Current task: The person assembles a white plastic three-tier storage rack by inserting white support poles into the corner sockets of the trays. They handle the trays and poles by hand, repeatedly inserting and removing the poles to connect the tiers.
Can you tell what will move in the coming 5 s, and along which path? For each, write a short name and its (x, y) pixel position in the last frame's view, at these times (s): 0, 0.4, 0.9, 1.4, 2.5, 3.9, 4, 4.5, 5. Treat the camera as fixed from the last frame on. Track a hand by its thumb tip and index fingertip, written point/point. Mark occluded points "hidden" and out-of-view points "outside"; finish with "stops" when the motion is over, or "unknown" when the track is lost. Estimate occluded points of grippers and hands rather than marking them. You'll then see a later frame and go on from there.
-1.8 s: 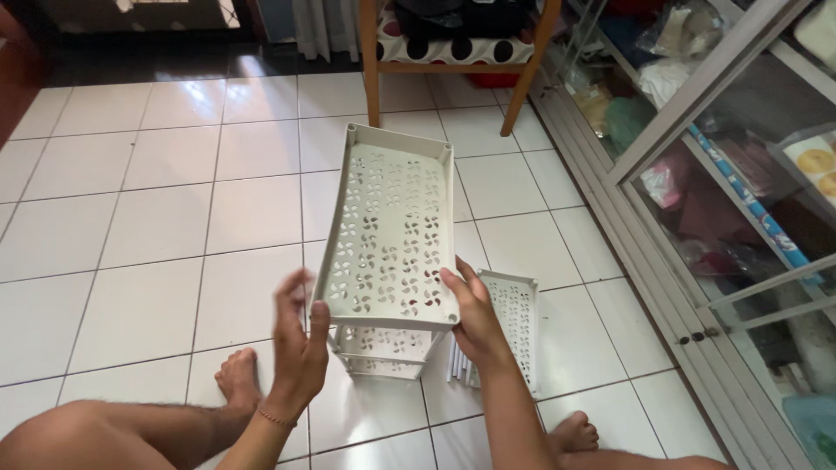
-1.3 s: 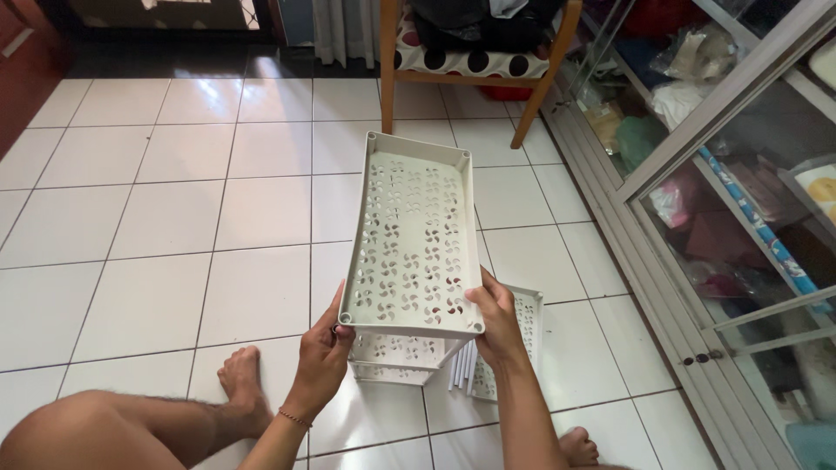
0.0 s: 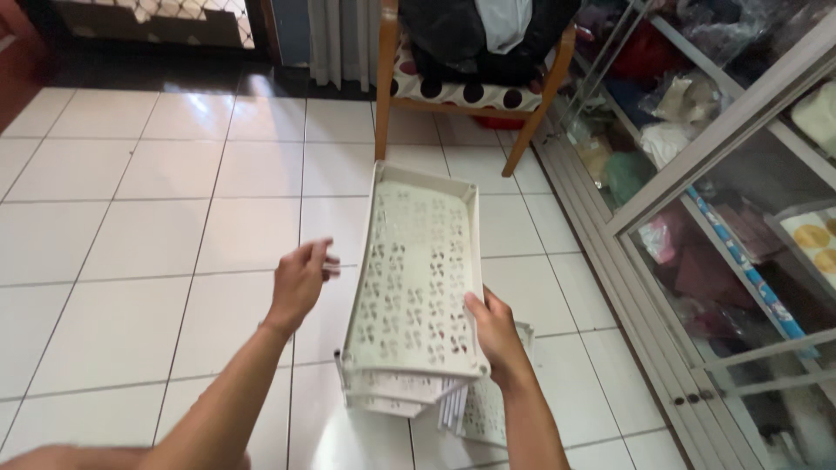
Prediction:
white perforated plastic tray: (415, 274) (412, 291) (409, 289) (406, 293) (432, 275) (450, 266) (447, 266) (446, 278) (453, 273)
white two-tier plastic rack: (398, 389) (398, 389) (398, 389) (398, 389) (398, 389) (437, 407) (437, 408) (435, 422) (416, 431)
white support pole: hidden hidden hidden hidden hidden (495, 354) (493, 353) (496, 356) (483, 371)
left hand: (320, 244)/(333, 245) (349, 194)/(366, 217) (338, 188)/(369, 207) (347, 188)/(358, 210) (435, 388)/(453, 369) (473, 333)/(470, 322) (467, 332)/(465, 324) (491, 348)/(473, 336) (474, 342)/(478, 331)
right hand: (467, 296)/(458, 282) (466, 291)/(464, 291) (463, 295)/(455, 281) (462, 298)/(451, 283) (476, 365)/(469, 361) (482, 339)/(484, 341) (479, 340)/(482, 343) (489, 341)/(488, 339) (476, 357)/(471, 366)

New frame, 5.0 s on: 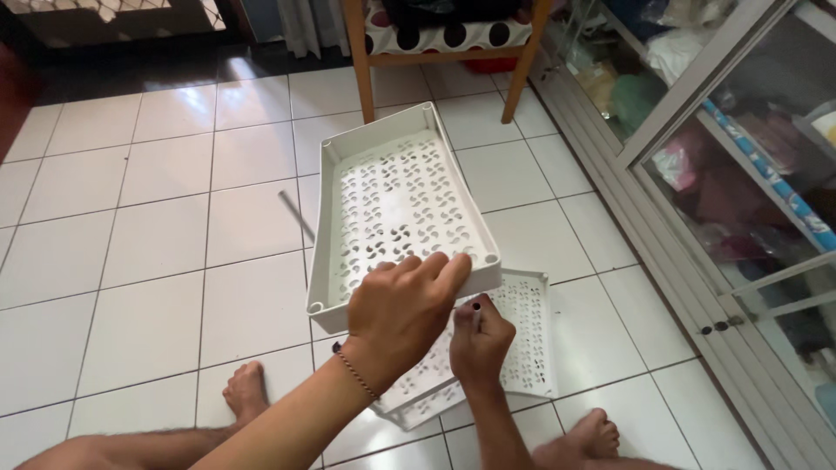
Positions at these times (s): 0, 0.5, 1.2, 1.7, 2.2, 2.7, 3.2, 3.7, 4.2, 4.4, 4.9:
white perforated plastic tray: (396, 211) (387, 224) (513, 173) (552, 266) (519, 298) (517, 314) (527, 315) (531, 296) stops
white two-tier plastic rack: (421, 380) (405, 370) (379, 283) (379, 283) (379, 283) (379, 283) (379, 283) (379, 283) (388, 264) (395, 265) (397, 266)
white support pole: (477, 316) hidden hidden (436, 314) (436, 314) (436, 314) (436, 314) (436, 314) (436, 314) (449, 323) (452, 317)
left hand: (448, 286)/(449, 274) (426, 316)/(429, 310) (529, 318)/(527, 273) (504, 301)/(505, 272) (492, 338)/(482, 314) (491, 360)/(479, 326) (505, 363)/(482, 335) (289, 318)/(282, 311) (436, 305)/(429, 272) (442, 308)/(433, 279) (443, 305)/(434, 278)
right hand: (464, 302)/(462, 312) (437, 338)/(426, 352) (600, 284)/(620, 234) (586, 332)/(596, 312) (555, 347)/(557, 335) (547, 367)/(553, 357) (554, 370)/(566, 366) (531, 269)/(528, 265) (457, 309)/(441, 309) (452, 335)/(436, 329) (452, 320)/(449, 338)

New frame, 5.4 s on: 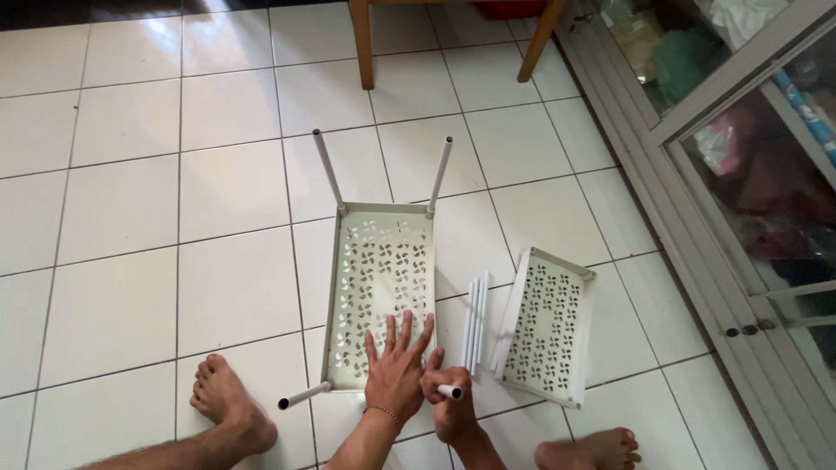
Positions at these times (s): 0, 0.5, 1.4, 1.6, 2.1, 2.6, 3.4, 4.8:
white two-tier plastic rack: (383, 298) (380, 290) (381, 299) (373, 305) (373, 305) (368, 305) (365, 307) (357, 294)
white support pole: (448, 390) (484, 374) (470, 341) (469, 339) (476, 324) hidden hidden hidden
bunch of white poles: (475, 324) (475, 324) (475, 324) (475, 324) (476, 310) (471, 320) (471, 320) (492, 315)
left hand: (440, 354)/(429, 316) (434, 357)/(425, 316) (435, 359)/(427, 315) (440, 362)/(435, 315) (467, 348)/(485, 316) (417, 348)/(429, 296) (417, 350)/(429, 296) (392, 349)/(408, 288)
right hand: (453, 387)/(448, 396) (476, 372)/(443, 369) (468, 341)/(473, 338) (468, 343)/(475, 340) (472, 334)/(475, 335) (492, 353)/(519, 342) (504, 354)/(514, 342) (456, 350)/(466, 335)

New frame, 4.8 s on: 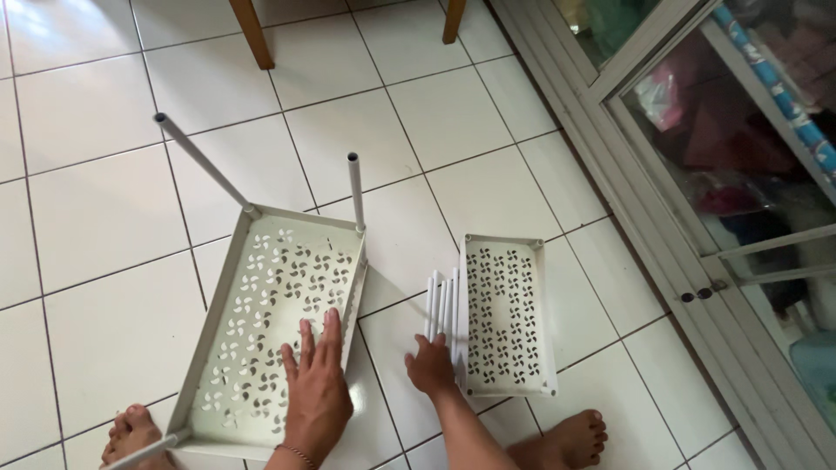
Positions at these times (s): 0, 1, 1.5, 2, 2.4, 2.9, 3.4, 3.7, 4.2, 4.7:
white two-tier plastic rack: (270, 330) (234, 345) (232, 345) (245, 333) (250, 324) (244, 328) (258, 310) (301, 286) stops
white support pole: (357, 192) (395, 348) (434, 294) (423, 330) (426, 323) hidden hidden hidden hidden hidden
white support pole: (204, 162) (204, 162) (204, 162) (204, 162) (204, 162) (204, 162) (369, 398) (339, 440) (347, 427) (355, 414)
bunch of white poles: (443, 313) outside stops
left hand: (326, 384)/(335, 310) (374, 351)/(378, 307) (372, 369)/(379, 328) (375, 365)/(381, 323) (376, 362)/(384, 323) (380, 388)/(384, 363) (287, 417)/(294, 417) (324, 400)/(299, 364) (379, 383)/(368, 332) (373, 382)/(368, 330)
right hand: (409, 356)/(419, 337) (413, 335)/(393, 348) (433, 301)/(431, 292) (427, 323)/(426, 324) (427, 311)/(426, 311) (364, 273)/(370, 240) (375, 353)/(382, 343) (357, 384)/(363, 376) (379, 379)/(361, 397) (382, 377)/(375, 393)

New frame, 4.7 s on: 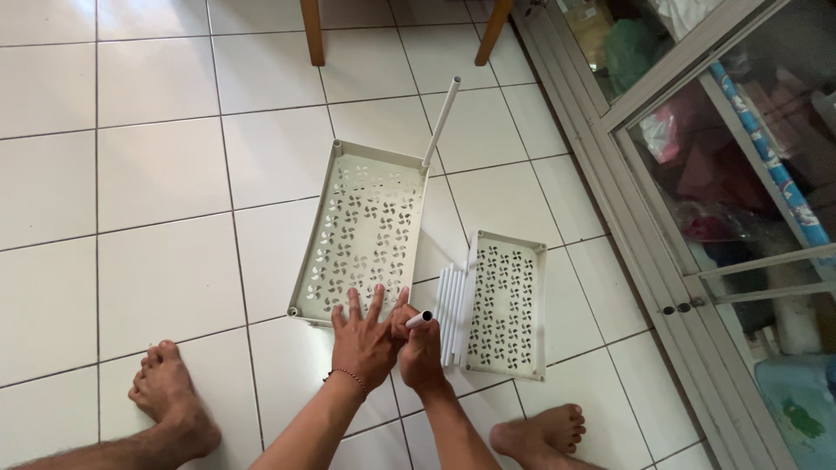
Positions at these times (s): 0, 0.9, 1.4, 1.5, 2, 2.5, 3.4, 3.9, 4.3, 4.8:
white two-tier plastic rack: (362, 238) (365, 232) (362, 235) (364, 234) (363, 230) (359, 234) (359, 236) (296, 271) (278, 294) (311, 285)
white support pole: (418, 320) (420, 313) (416, 317) (420, 317) (445, 225) (434, 313) (432, 311) hidden hidden hidden
white support pole: (440, 121) (440, 121) (440, 121) (440, 121) (440, 121) (440, 121) (440, 121) (440, 121) (416, 300) (450, 318)
left hand: (404, 333)/(404, 289) (400, 328)/(407, 286) (392, 329)/(406, 287) (391, 330)/(406, 289) (405, 330)/(403, 286) (405, 330)/(402, 287) (405, 332)/(401, 284) (282, 340)/(287, 289) (399, 331)/(400, 296) (417, 336)/(431, 295)
right hand: (422, 316)/(408, 338) (428, 301)/(404, 332) (416, 301)/(409, 331) (408, 307)/(411, 329) (453, 246)/(424, 269) (433, 326)/(436, 319) (439, 293)/(444, 306) (465, 296)/(468, 281) (399, 310)/(400, 301) (444, 327)/(423, 334)

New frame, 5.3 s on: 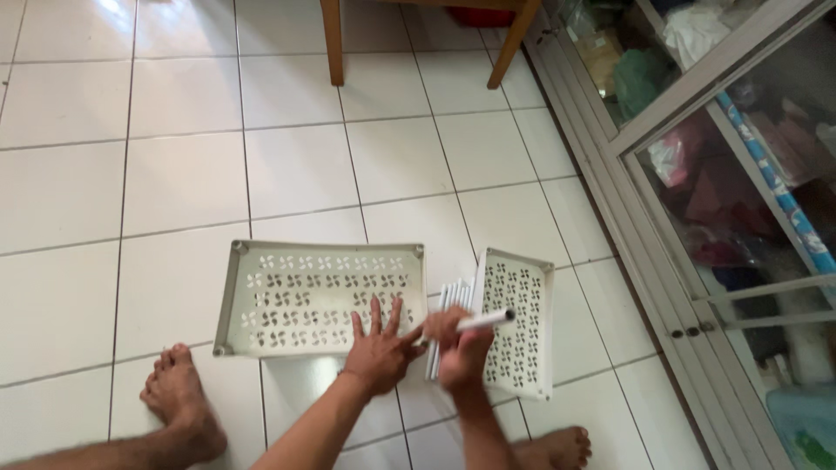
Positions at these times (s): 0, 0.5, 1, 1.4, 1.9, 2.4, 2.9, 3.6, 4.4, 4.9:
white two-tier plastic rack: (324, 299) (322, 302) (325, 299) (326, 300) (328, 292) (312, 300) (284, 295) (294, 285) (294, 295) (291, 301)
white support pole: (481, 320) (470, 297) (434, 333) (435, 326) hidden hidden hidden hidden hidden hidden
left hand: (419, 353)/(431, 323) (422, 354)/(434, 318) (420, 350)/(428, 317) (422, 351)/(429, 317) (413, 345)/(408, 293) (373, 398)/(392, 350) (356, 356)/(362, 351) (374, 337)/(378, 339) (393, 345)/(390, 342) (404, 340)/(397, 335)
right hand: (479, 330)/(453, 339) (464, 311)/(465, 304) (431, 335)/(437, 332) (429, 331)/(438, 330) (442, 309)/(428, 319) (414, 350)/(406, 349) (384, 345)/(384, 349) (397, 337)/(388, 342) (406, 339)/(403, 347) (411, 338)/(406, 341)

